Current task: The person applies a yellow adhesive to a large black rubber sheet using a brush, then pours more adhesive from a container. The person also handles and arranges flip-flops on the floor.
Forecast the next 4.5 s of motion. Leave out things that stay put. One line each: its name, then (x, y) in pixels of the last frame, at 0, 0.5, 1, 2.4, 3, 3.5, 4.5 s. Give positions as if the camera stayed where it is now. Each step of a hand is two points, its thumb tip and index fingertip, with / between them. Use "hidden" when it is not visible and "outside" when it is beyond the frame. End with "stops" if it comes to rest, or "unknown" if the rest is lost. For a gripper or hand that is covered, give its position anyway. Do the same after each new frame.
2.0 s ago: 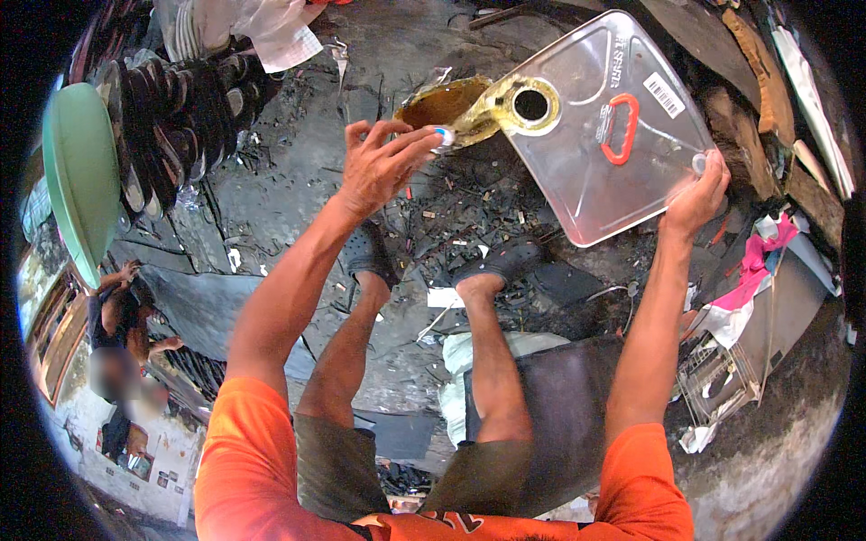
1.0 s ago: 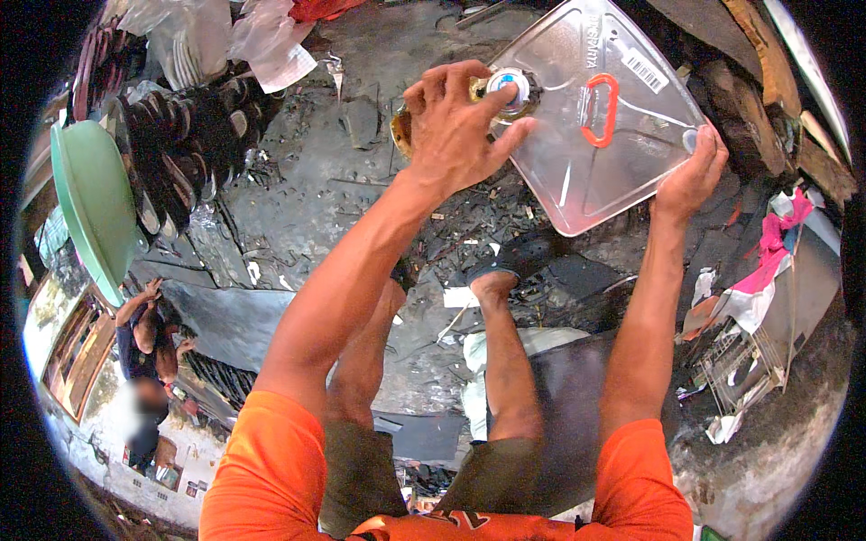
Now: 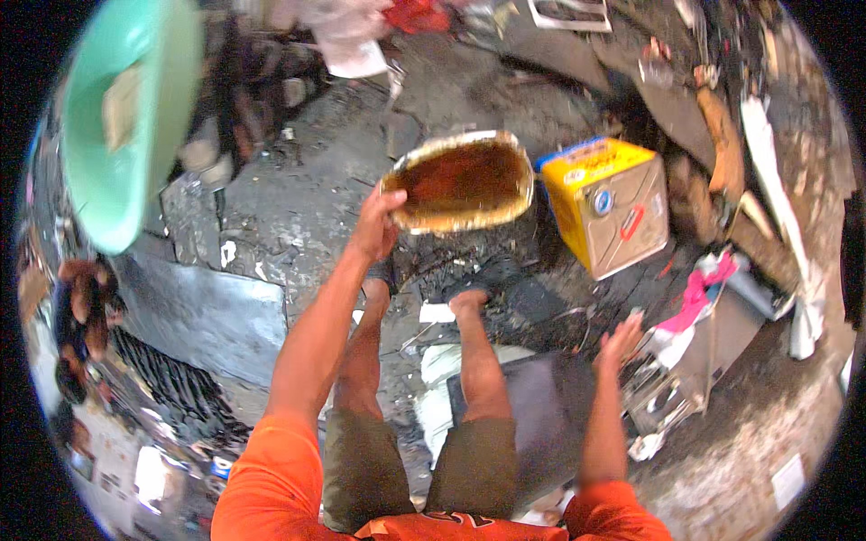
oblong plastic tub of yellow adhesive: (457, 183) (312, 240) (251, 401) (352, 515) (298, 499) (259, 478) (284, 450)
flat gray rectangular glue spreader: hidden (316, 437) (316, 437) (316, 437) (316, 437) (316, 437) (345, 437)
left hand: (401, 194)/(410, 174) (281, 314)/(285, 283) (271, 440)/(267, 421) (365, 531)/(359, 522) (302, 517)/(297, 508) (261, 498)/(256, 487) (283, 468)/(281, 455)
right hand: (636, 319)/(641, 313) (636, 279)/(649, 252) (447, 327)/(455, 271) (322, 434)/(304, 423) (359, 466)/(354, 459) (359, 466)/(362, 462) (353, 425)/(363, 426)

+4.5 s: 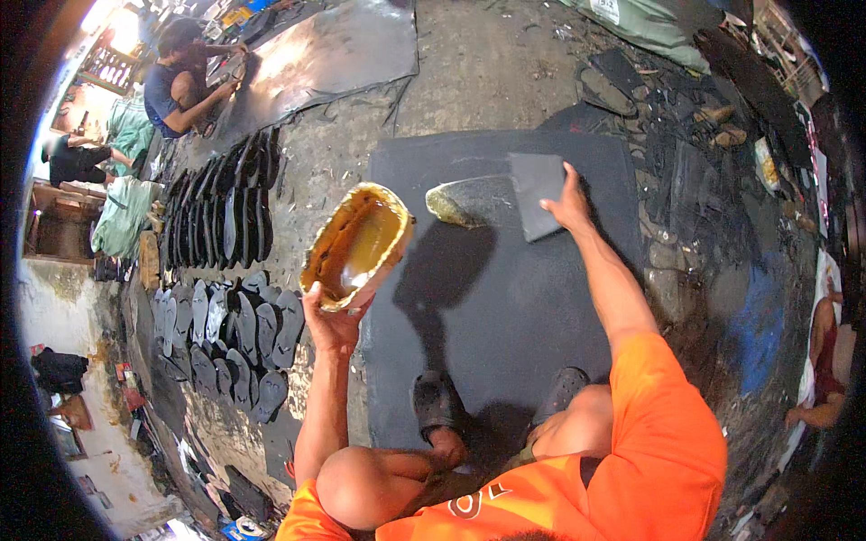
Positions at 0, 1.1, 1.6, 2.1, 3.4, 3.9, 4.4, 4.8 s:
oblong plastic tub of yellow adhesive: (356, 248) (395, 220) (435, 193) (508, 152) (357, 147) (314, 233) stops
flat gray rectangular glue spreader: (539, 195) (612, 246) (621, 221) (610, 184) (609, 237) (549, 197) (442, 159) (376, 143)
left hand: (321, 280)/(337, 259) (350, 253)/(375, 231) (397, 202)/(381, 168) (472, 158)/(444, 107) (301, 175)/(326, 156) (295, 254)/(306, 247) (394, 279)/(382, 266) (418, 280)/(404, 266)
right hand: (552, 200)/(572, 166) (625, 247)/(637, 245) (617, 230)/(629, 210) (614, 204)/(618, 180) (607, 224)/(615, 206) (557, 189)/(558, 176) (453, 149)/(456, 142) (399, 143)/(399, 136)

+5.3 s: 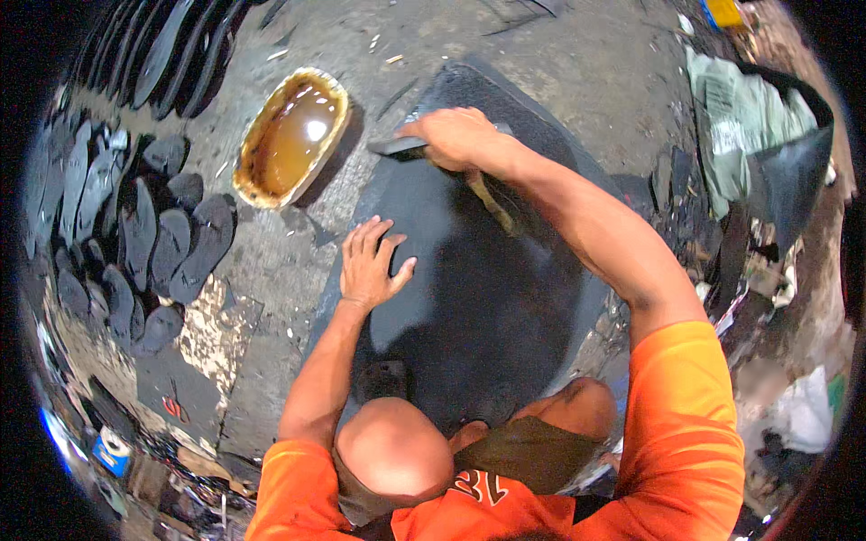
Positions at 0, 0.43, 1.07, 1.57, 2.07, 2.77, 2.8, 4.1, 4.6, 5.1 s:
flat gray rectangular glue spreader: (399, 145) (536, 238) (521, 404) (483, 461) (450, 463) (541, 365) (545, 360) (631, 235) (603, 216) (548, 146)
left hand: (408, 261)/(399, 239) (397, 257)/(392, 234) (377, 235)/(363, 206) (423, 314)/(442, 300) (422, 320)/(439, 309) (410, 326)/(432, 321) (411, 328)/(432, 323) (418, 340)/(448, 335) (425, 343)/(451, 334) (430, 340)/(458, 331)
right hand: (435, 145)/(403, 135) (534, 254)/(510, 253) (521, 417)/(513, 400) (474, 476)/(480, 462) (457, 461)/(463, 461) (552, 366)/(549, 371) (556, 360)/(553, 365) (639, 223)/(644, 217) (611, 204)/(613, 189) (567, 161)/(547, 143)

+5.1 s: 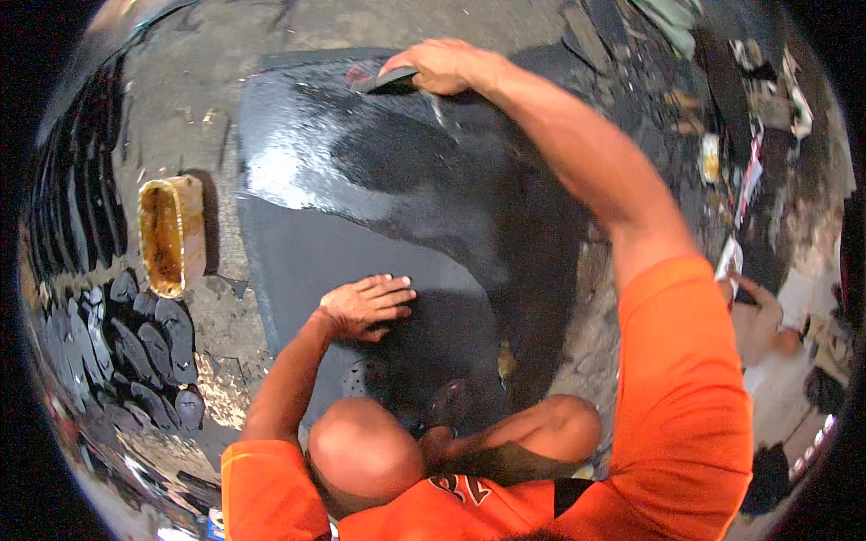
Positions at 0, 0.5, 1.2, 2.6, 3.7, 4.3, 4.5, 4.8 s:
flat gray rectangular glue spreader: (388, 80) (550, 249) (443, 191) (359, 206) (502, 416) (504, 446) (462, 449) (437, 446)
left hand: (381, 332)/(404, 312) (379, 332)/(399, 311) (336, 338)/(325, 316) (329, 339)/(318, 321) (377, 338)/(372, 315) (422, 337)/(419, 309) stops
right hand: (419, 81)/(388, 77) (569, 260)/(542, 251) (439, 182)/(433, 158) (371, 206)/(341, 225) (505, 431)/(494, 417) (492, 458)/(503, 451) (463, 444)/(476, 437) (447, 446)/(450, 446)

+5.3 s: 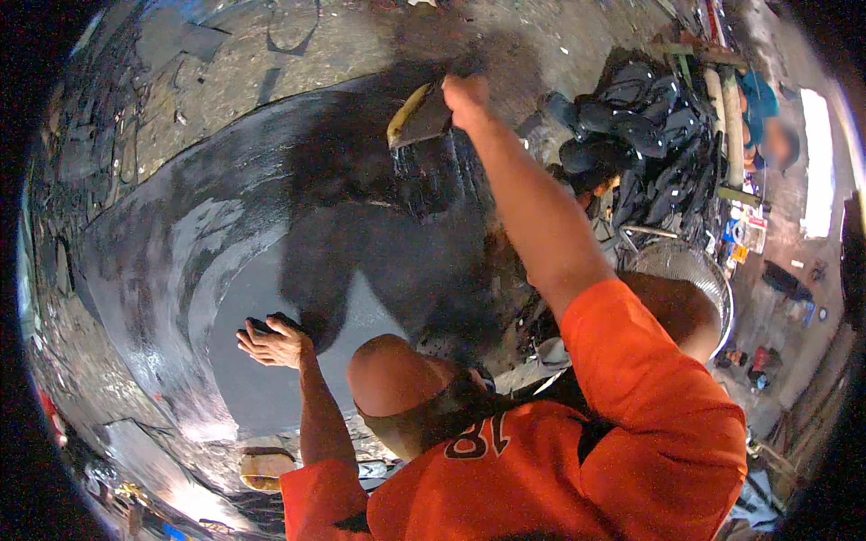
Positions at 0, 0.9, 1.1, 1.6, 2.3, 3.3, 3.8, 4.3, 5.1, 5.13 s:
flat gray rectangular glue spreader: (428, 108) (338, 104) (286, 137) (436, 123) (235, 268) (231, 420) (263, 376) (349, 251) (462, 248) (448, 255)
left hand: (267, 318)/(246, 325) (271, 318)/(248, 320) (268, 320)/(244, 321) (326, 363)/(304, 368) (349, 373)/(326, 380) (347, 373)/(324, 382) (346, 376)/(326, 382) (341, 379)/(321, 386) (376, 392)/(373, 392) (380, 389)/(376, 389)
right hand: (441, 85)/(447, 85) (316, 98)/(317, 80) (310, 119)/(287, 133) (430, 126)/(422, 109) (216, 273)/(214, 254) (238, 420)/(234, 415) (250, 369)/(264, 376) (364, 232)/(362, 263) (489, 220)/(462, 236) (481, 232)/(453, 245)

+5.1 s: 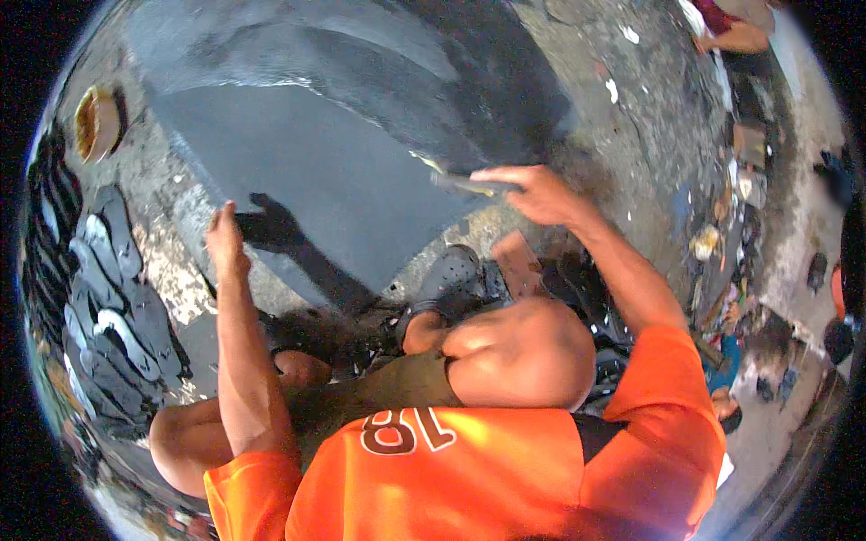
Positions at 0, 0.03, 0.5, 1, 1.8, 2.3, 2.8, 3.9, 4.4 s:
flat gray rectangular glue spreader: (474, 183) (474, 162) (323, 7) (201, 15) (194, 38) (213, 33) (171, 61) (380, 231) (291, 45)
large black rubber sheet: (345, 115) (345, 115) (335, 87) (320, 42) (288, 6) stops
left hand: (233, 202)/(224, 210) (238, 205)/(229, 212) (257, 213)/(254, 223) (263, 153)/(266, 164) (263, 159)/(262, 170) (266, 157)/(266, 171) (266, 159)/(267, 172) (215, 183)/(212, 181) (226, 193)/(216, 185)
right hand: (516, 191)/(488, 175) (513, 179)/(489, 158) (316, 6)/outside (190, 16)/outside (181, 48)/(169, 51) (199, 28)/(193, 27) (182, 47)/(167, 59) (389, 245)/(364, 251) (288, 50)/(291, 31)

